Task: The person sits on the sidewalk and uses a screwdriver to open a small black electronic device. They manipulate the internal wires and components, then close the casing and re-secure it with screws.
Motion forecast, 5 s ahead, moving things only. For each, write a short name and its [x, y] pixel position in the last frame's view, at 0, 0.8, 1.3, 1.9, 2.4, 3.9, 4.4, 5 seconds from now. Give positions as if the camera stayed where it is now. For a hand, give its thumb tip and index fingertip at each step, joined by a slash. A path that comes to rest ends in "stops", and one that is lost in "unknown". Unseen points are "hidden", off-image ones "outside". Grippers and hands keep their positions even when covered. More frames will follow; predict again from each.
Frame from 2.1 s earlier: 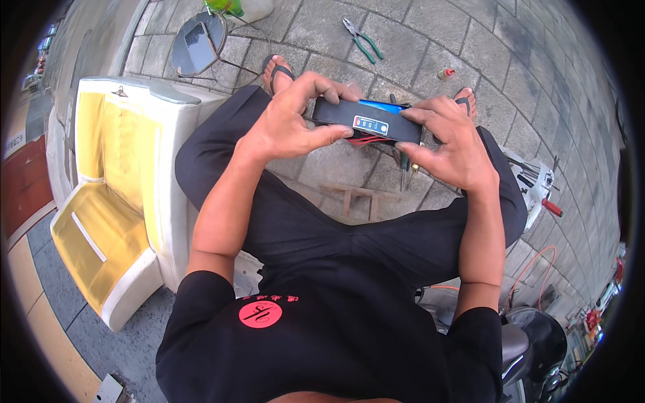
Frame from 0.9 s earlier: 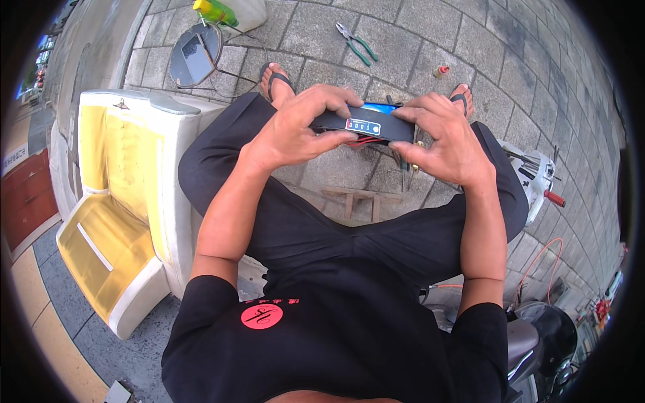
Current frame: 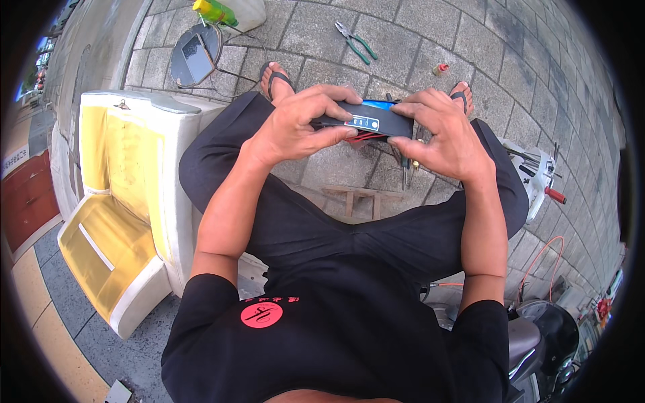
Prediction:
black battery box with wired indicator lid: [364, 120] [366, 120] [370, 119] [369, 120] [368, 121] [357, 119] [354, 118] [349, 118]
left hand: [349, 135]/[346, 119] [357, 135]/[351, 112] [358, 132]/[356, 115] [360, 134]/[354, 116] [361, 135]/[357, 113] [343, 130]/[345, 99] [323, 134]/[321, 104] [322, 130]/[309, 107]
right hand: [400, 141]/[401, 111] [401, 144]/[398, 110] [398, 143]/[400, 110] [389, 139]/[391, 110] [387, 139]/[388, 106] [376, 136]/[378, 101] [375, 136]/[372, 103] [356, 133]/[363, 108]

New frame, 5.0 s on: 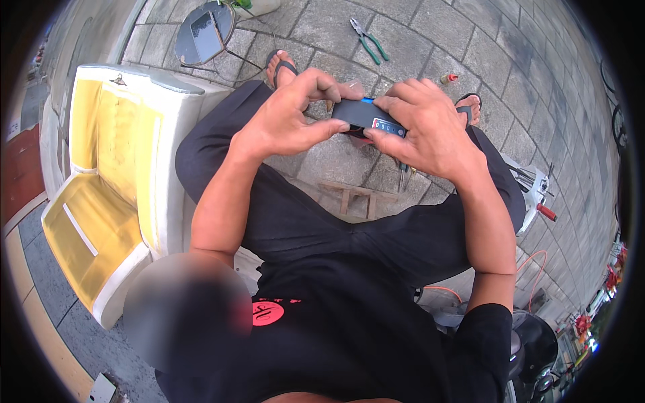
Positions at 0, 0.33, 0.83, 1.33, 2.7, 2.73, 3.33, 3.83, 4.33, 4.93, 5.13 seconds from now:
left hand: [340, 126]/[332, 101] [347, 132]/[339, 101] [348, 128]/[336, 97] [340, 129]/[333, 96] [351, 127]/[337, 91] [351, 127]/[337, 92] [364, 128]/[347, 95] [358, 127]/[341, 97] [364, 121]/[339, 92] [366, 117]/[340, 90] [366, 112]/[343, 86]
right hand: [376, 134]/[386, 110] [377, 136]/[387, 115] [381, 135]/[384, 107] [383, 135]/[383, 104] [392, 138]/[394, 106] [392, 138]/[394, 107] [398, 145]/[400, 107] [406, 150]/[410, 113] [417, 149]/[417, 109] [424, 152]/[424, 115] [423, 153]/[424, 124]

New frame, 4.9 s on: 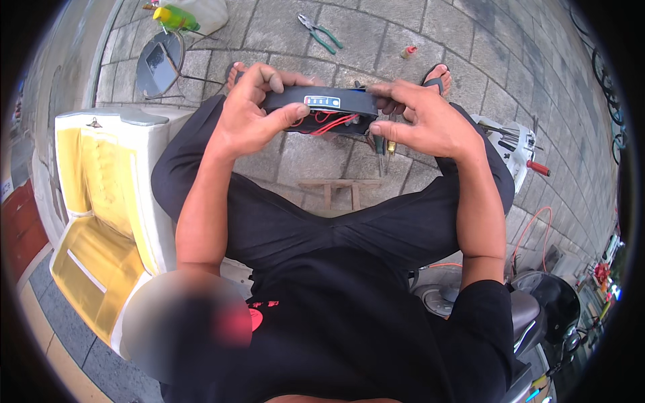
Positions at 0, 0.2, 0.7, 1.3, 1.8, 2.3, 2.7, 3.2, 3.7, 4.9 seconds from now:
left hand: [308, 110]/[276, 90] [307, 105]/[279, 86] [307, 102]/[283, 84] [289, 89]/[269, 77] [293, 92]/[273, 80] [291, 99]/[272, 85] [323, 107]/[322, 75] [335, 109]/[332, 75] [335, 106]/[330, 78] [345, 78]/[329, 65]
right hand: [380, 131]/[374, 93] [381, 133]/[379, 103] [373, 123]/[373, 96] [361, 101]/[359, 71] [351, 92]/[357, 67] [355, 102]/[360, 75] [353, 109]/[359, 79] [359, 118]/[358, 81] [359, 116]/[355, 81] [360, 93]/[358, 90]

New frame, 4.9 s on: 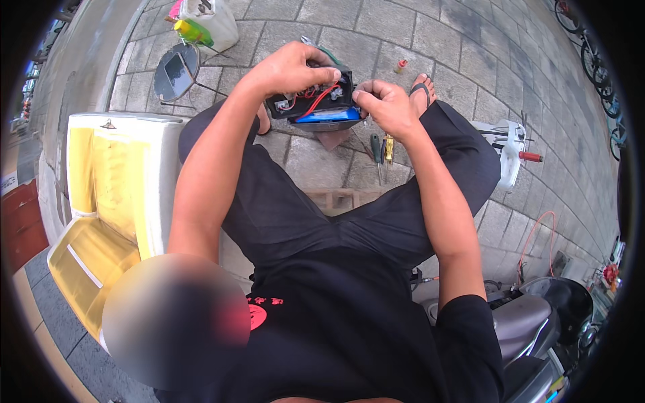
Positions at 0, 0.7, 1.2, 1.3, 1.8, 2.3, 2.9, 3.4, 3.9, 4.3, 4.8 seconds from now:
left hand: [339, 78]/[326, 71] [342, 80]/[330, 71] [341, 79]/[331, 71] [341, 80]/[331, 71] [338, 79]/[328, 72] [337, 79]/[335, 67] [349, 86]/[341, 63] unknown
right hand: [354, 95]/[353, 95] [355, 100]/[358, 101] [354, 96]/[358, 91] [353, 95]/[357, 91] [348, 92]/[352, 81] [352, 99]/[350, 93] [346, 99]/[351, 102] [342, 100]/[350, 102] [338, 100]/[351, 102] [339, 102]/[350, 107] [339, 102]/[347, 101]

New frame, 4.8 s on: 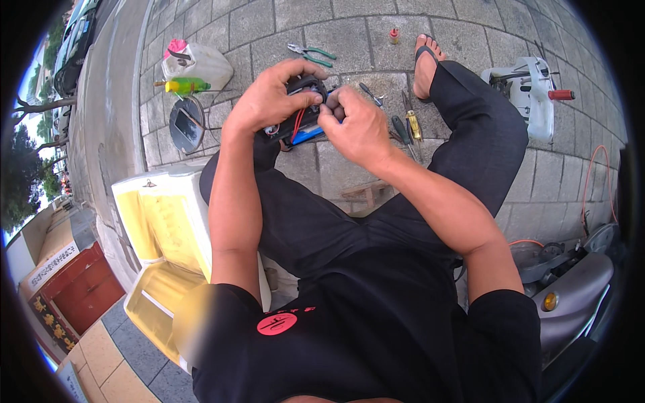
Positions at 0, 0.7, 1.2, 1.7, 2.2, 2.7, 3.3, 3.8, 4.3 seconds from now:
left hand: [317, 99]/[320, 77] [317, 98]/[319, 75] [321, 94]/[320, 75] [322, 92]/[321, 76] [322, 94]/[318, 69] [316, 78]/[316, 73] [312, 74]/[314, 73] [312, 85]/[312, 80] [319, 85]/[318, 75]
right hand: [325, 111]/[334, 105] [326, 107]/[336, 105] [331, 103]/[334, 105] [332, 101]/[337, 102] [330, 102]/[332, 88] [328, 105]/[330, 89] [329, 104]/[330, 88] [331, 106]/[329, 91] [339, 99]/[336, 91]

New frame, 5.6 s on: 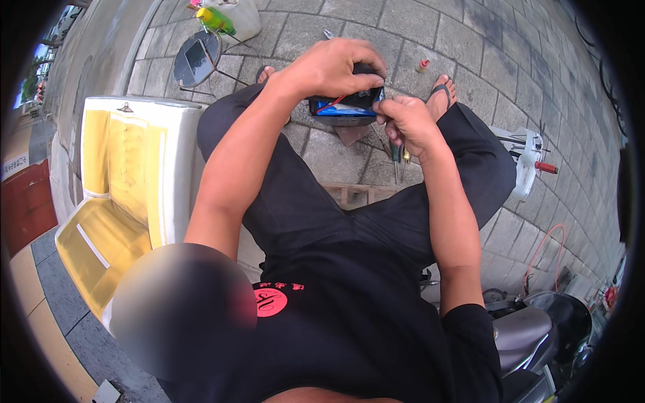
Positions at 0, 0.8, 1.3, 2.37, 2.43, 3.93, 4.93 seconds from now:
right hand: [376, 103]/[379, 114] [366, 114]/[376, 107] [358, 109]/[367, 100] [332, 105]/[339, 92] [329, 104]/[337, 92] [385, 106]/[388, 105] [371, 95]/[381, 100]

